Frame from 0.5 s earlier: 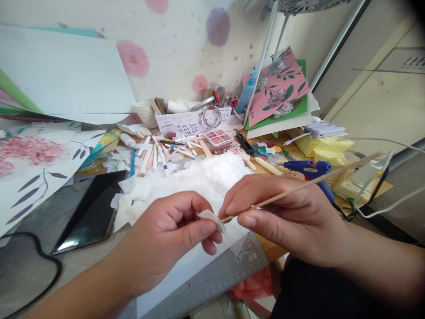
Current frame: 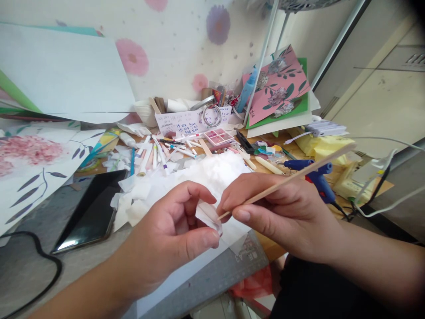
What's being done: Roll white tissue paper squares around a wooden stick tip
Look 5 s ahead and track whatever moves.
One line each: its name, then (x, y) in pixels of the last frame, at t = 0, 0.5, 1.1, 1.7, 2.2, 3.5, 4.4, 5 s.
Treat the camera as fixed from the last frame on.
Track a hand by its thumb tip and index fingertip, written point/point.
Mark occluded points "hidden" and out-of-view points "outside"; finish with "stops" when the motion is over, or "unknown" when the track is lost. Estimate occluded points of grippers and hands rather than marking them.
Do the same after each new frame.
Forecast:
flat wooden craft stick: (288, 180) (270, 176) (267, 164) (262, 152) (291, 184) (269, 159) (264, 181) (251, 155)
thin stack of white tissue squares: (209, 216) (206, 213) (207, 217) (208, 213) (209, 216) (211, 218) (207, 210) (203, 207)
left hand: (220, 234)/(211, 208) (208, 214)/(206, 200) (207, 217)/(209, 221) (207, 211)/(206, 218) (211, 212)/(210, 221) (198, 214)/(209, 219) (205, 201)/(205, 207) (201, 214)/(208, 201)
right hand: (233, 215)/(233, 227) (226, 208)/(228, 222) (230, 191)/(229, 198) (234, 166)/(236, 176) (229, 209)/(223, 210) (232, 183)/(233, 187) (222, 207)/(220, 213) (229, 171)/(230, 176)

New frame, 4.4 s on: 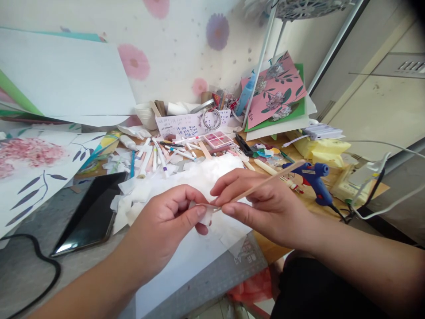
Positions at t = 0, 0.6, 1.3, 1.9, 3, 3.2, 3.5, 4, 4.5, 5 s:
flat wooden craft stick: (262, 183) (250, 158) (270, 173) (267, 177) (270, 179) (268, 179) (269, 180) (269, 180) (272, 178) (261, 184)
left hand: (205, 204)/(205, 209) (200, 216)/(207, 203) (210, 210)/(211, 225) (209, 219)/(211, 235) (211, 223)/(213, 233) (211, 223)/(213, 233) (212, 221)/(214, 233) (211, 222)/(210, 225) (209, 212)/(206, 225) (208, 211)/(205, 223)
right hand: (221, 209)/(220, 215) (228, 174)/(230, 179) (230, 204)/(226, 206) (228, 211)/(227, 216) (226, 213)/(227, 218) (227, 212)/(227, 217) (227, 212)/(227, 218) (228, 216)/(231, 225) (224, 211)/(227, 222) (217, 209)/(218, 219)

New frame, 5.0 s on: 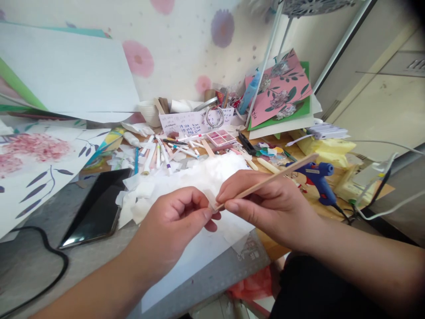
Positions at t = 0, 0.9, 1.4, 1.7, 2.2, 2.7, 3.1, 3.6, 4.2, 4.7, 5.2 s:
flat wooden craft stick: (268, 181) (275, 161) (278, 173) (283, 177) (283, 178) (284, 180) (282, 180) (285, 183) stops
thin stack of white tissue squares: (211, 201) (227, 197) (209, 213) (210, 216) (209, 216) (208, 215) (208, 216) (208, 215) (209, 216) (208, 215) (209, 212)
left hand: (213, 207)/(209, 219) (207, 196)/(203, 181) (221, 215)/(215, 224) (220, 220)/(214, 229) (222, 220)/(215, 228) (221, 218)/(216, 226) (221, 221)/(216, 228) (221, 218)/(215, 228) (222, 221)/(215, 229) (222, 218)/(215, 228) (215, 211)/(207, 211)
right hand: (223, 205)/(224, 215) (247, 181)/(247, 185) (243, 203)/(239, 204) (242, 211)/(238, 212) (240, 212)/(237, 215) (239, 215)/(236, 218) (240, 214)/(237, 218) (239, 216)/(238, 220) (241, 216)/(239, 221) (238, 218)/(238, 222) (237, 216)/(238, 219)

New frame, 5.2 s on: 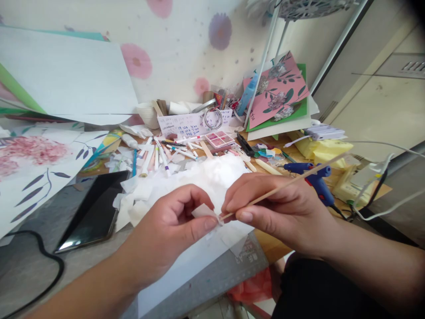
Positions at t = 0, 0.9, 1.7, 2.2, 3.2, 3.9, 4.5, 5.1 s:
flat wooden craft stick: (284, 185) (275, 201) (269, 185) (264, 167) (286, 166) (277, 194) (272, 166) (253, 156)
thin stack of white tissue squares: (207, 214) (210, 214) (210, 213) (213, 211) (223, 200) (209, 205) (214, 202) hidden
left hand: (212, 214)/(204, 213) (209, 214)/(203, 227) (208, 216)/(205, 225) (207, 219)/(201, 226) (191, 189)/(187, 188) (212, 209)/(209, 222) (203, 210)/(201, 217) (188, 194)/(188, 196)
right hand: (233, 219)/(234, 222) (219, 218)/(215, 226) (220, 211)/(219, 218) (231, 194)/(231, 197) (245, 190)/(243, 194) (220, 213)/(215, 219) (234, 188)/(234, 193) (233, 168)/(233, 172)

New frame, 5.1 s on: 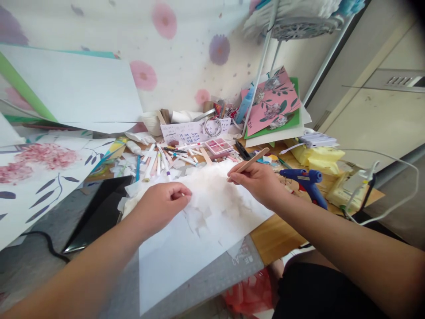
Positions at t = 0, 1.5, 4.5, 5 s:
flat wooden craft stick: (249, 163) (340, 171) outside outside
left hand: (189, 197)/(188, 200) (231, 262)/(234, 236) (148, 192)/(149, 180) unknown
right hand: (230, 174)/(231, 178) (308, 188)/(299, 197) outside outside

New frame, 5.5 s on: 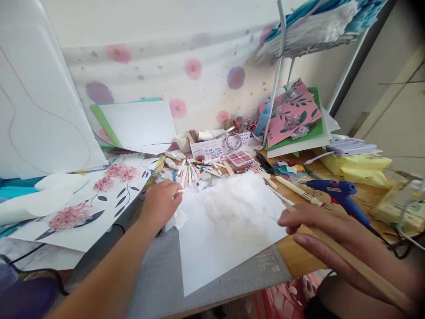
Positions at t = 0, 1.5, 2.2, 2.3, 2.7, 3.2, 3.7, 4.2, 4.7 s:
flat wooden craft stick: hidden (276, 221) (276, 223) (276, 223) (278, 230) (275, 236) (268, 239) (266, 244) (262, 234)
thick folded wad of white tissue: hidden (227, 223) (230, 229) (230, 231) (228, 228) (229, 230) (231, 235) (231, 235) (231, 228)
left hand: (184, 191)/(184, 185) (221, 223)/(219, 215) (221, 229)/(224, 222) (220, 230)/(226, 222) (224, 230)/(225, 222) (232, 233)/(226, 230) (236, 242)/(225, 244) (232, 236)/(229, 241) (225, 227)/(227, 236)

